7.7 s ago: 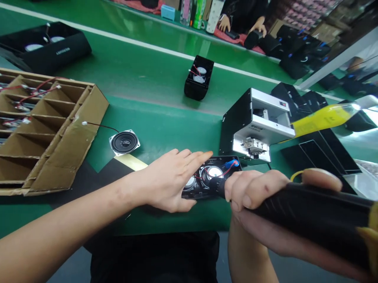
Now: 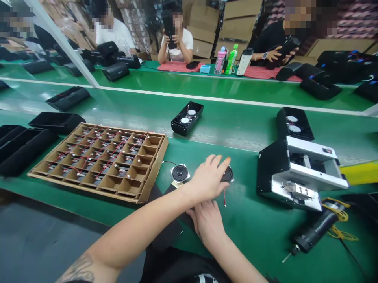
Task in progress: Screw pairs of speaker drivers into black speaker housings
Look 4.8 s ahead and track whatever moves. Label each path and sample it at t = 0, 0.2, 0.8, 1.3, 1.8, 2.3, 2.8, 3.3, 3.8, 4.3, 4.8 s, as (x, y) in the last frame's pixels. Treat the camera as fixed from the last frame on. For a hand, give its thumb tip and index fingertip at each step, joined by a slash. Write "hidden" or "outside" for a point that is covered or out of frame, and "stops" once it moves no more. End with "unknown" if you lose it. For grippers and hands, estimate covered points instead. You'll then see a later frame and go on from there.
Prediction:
speaker driver with wire: (180, 173) (180, 173) (180, 173) (180, 173) (180, 173) (180, 173) (180, 173) (180, 173) (180, 173) (179, 179) (195, 208)
black foam sheet with yellow backing: (184, 211) (185, 206) (186, 211) (183, 214) (183, 215) (184, 217) (194, 219) (179, 198) stops
thin black foam strip: hidden hidden hidden hidden hidden hidden (206, 200) (208, 198) (209, 195) (228, 191) (214, 201)
left hand: (225, 182)/(226, 166) (176, 190)/(176, 178) (173, 193)/(174, 195) (173, 196)/(177, 196) (172, 193)/(172, 202) (175, 196)/(177, 204) (165, 195)/(167, 202) (181, 199)/(181, 185) (202, 192)/(204, 192) (188, 180)/(188, 173) (203, 202)/(204, 199)
right hand: (192, 208)/(191, 202) (192, 205)/(191, 202) (176, 193)/(173, 188) (174, 193)/(172, 194) (176, 194)/(173, 197) (177, 197)/(174, 198) (232, 193)/(230, 196) (257, 193)/(254, 192) (214, 194)/(211, 198) (230, 189)/(225, 195) (216, 198)/(216, 208)

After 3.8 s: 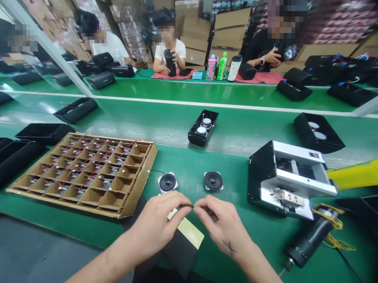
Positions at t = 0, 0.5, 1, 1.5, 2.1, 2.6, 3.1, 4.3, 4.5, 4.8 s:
speaker driver with wire: (168, 182) (167, 188) (177, 223) (179, 234) (180, 236) (181, 237) (182, 234) stops
thin black foam strip: (193, 208) (212, 203) (195, 215) (185, 216) (184, 219) (184, 219) (190, 216) (193, 221) stops
left hand: (185, 205)/(188, 203) (176, 189)/(177, 182) (186, 216)/(188, 211) (184, 224)/(185, 236) (186, 223)/(179, 239) (185, 219)/(175, 240) (184, 216)/(192, 230) (187, 217)/(192, 229) stops
right hand: (197, 207)/(195, 211) (213, 200)/(210, 207) (197, 212)/(197, 223) (186, 214)/(189, 225) (187, 215)/(190, 226) (187, 219)/(189, 228) (194, 216)/(197, 227) (199, 220)/(203, 232) (198, 222)/(202, 232) (197, 221)/(199, 231)

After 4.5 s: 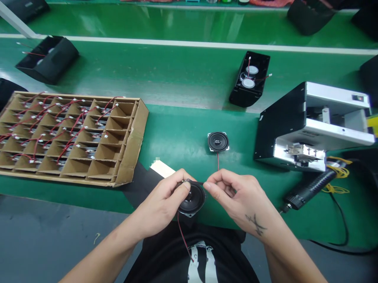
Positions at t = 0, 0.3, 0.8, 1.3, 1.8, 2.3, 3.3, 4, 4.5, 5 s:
speaker driver with wire: (191, 198) (191, 196) (192, 194) (192, 192) (194, 191) (194, 193) (194, 207) (200, 203) stops
thin black foam strip: (198, 183) (199, 184) (201, 183) (202, 181) (204, 180) (203, 181) (198, 188) (205, 186) (207, 189) (208, 190)
left hand: (193, 180)/(197, 191) (193, 180)/(197, 190) (195, 179)/(196, 186) (198, 178)/(195, 183) (200, 177)/(202, 183) (201, 177)/(201, 185) (197, 189)/(209, 197) (201, 186)/(212, 192) (202, 184)/(206, 196) (202, 185)/(205, 197)
right hand: (205, 184)/(209, 193) (204, 183)/(206, 192) (206, 184)/(210, 194) (206, 181)/(210, 192) (208, 181)/(212, 193) (207, 183)/(211, 194) (202, 189)/(206, 187) (209, 184)/(216, 193) (213, 187)/(218, 196) (214, 190)/(219, 201)

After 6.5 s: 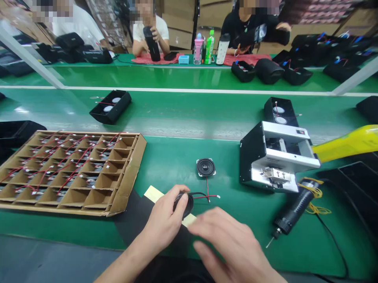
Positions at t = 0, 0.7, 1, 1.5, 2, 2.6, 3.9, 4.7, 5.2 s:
speaker driver with wire: (183, 204) (184, 221) (185, 216) (190, 225) (190, 229) (190, 227) (192, 221) (195, 217) (195, 225)
thin black foam strip: (198, 193) (191, 207) (187, 204) (198, 209) (199, 211) (200, 211) (200, 210) (202, 206) (199, 209)
left hand: (187, 194)/(190, 197) (183, 207)/(190, 216) (186, 205)/(195, 207) (189, 212)/(200, 207) (191, 212)/(201, 215) (192, 206)/(196, 216) (195, 204)/(194, 213) (196, 201)/(201, 203) (199, 207)/(200, 220)
right hand: (207, 230)/(195, 225) (197, 200)/(191, 200) (198, 202)/(197, 209) (205, 206)/(206, 217) (207, 208)/(208, 218) (206, 210)/(204, 219) (207, 211)/(205, 220) (202, 211)/(201, 213) (202, 207)/(205, 212)

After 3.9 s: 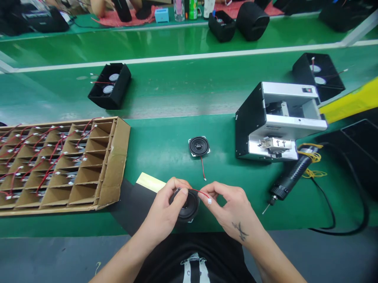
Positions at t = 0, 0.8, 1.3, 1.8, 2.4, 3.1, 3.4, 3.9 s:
left hand: (188, 187)/(188, 195) (188, 183)/(195, 183) (192, 190)/(195, 201) (190, 189)/(196, 200) (194, 187)/(193, 203) (199, 186)/(197, 198) (198, 185)/(197, 196) (198, 182)/(196, 193)

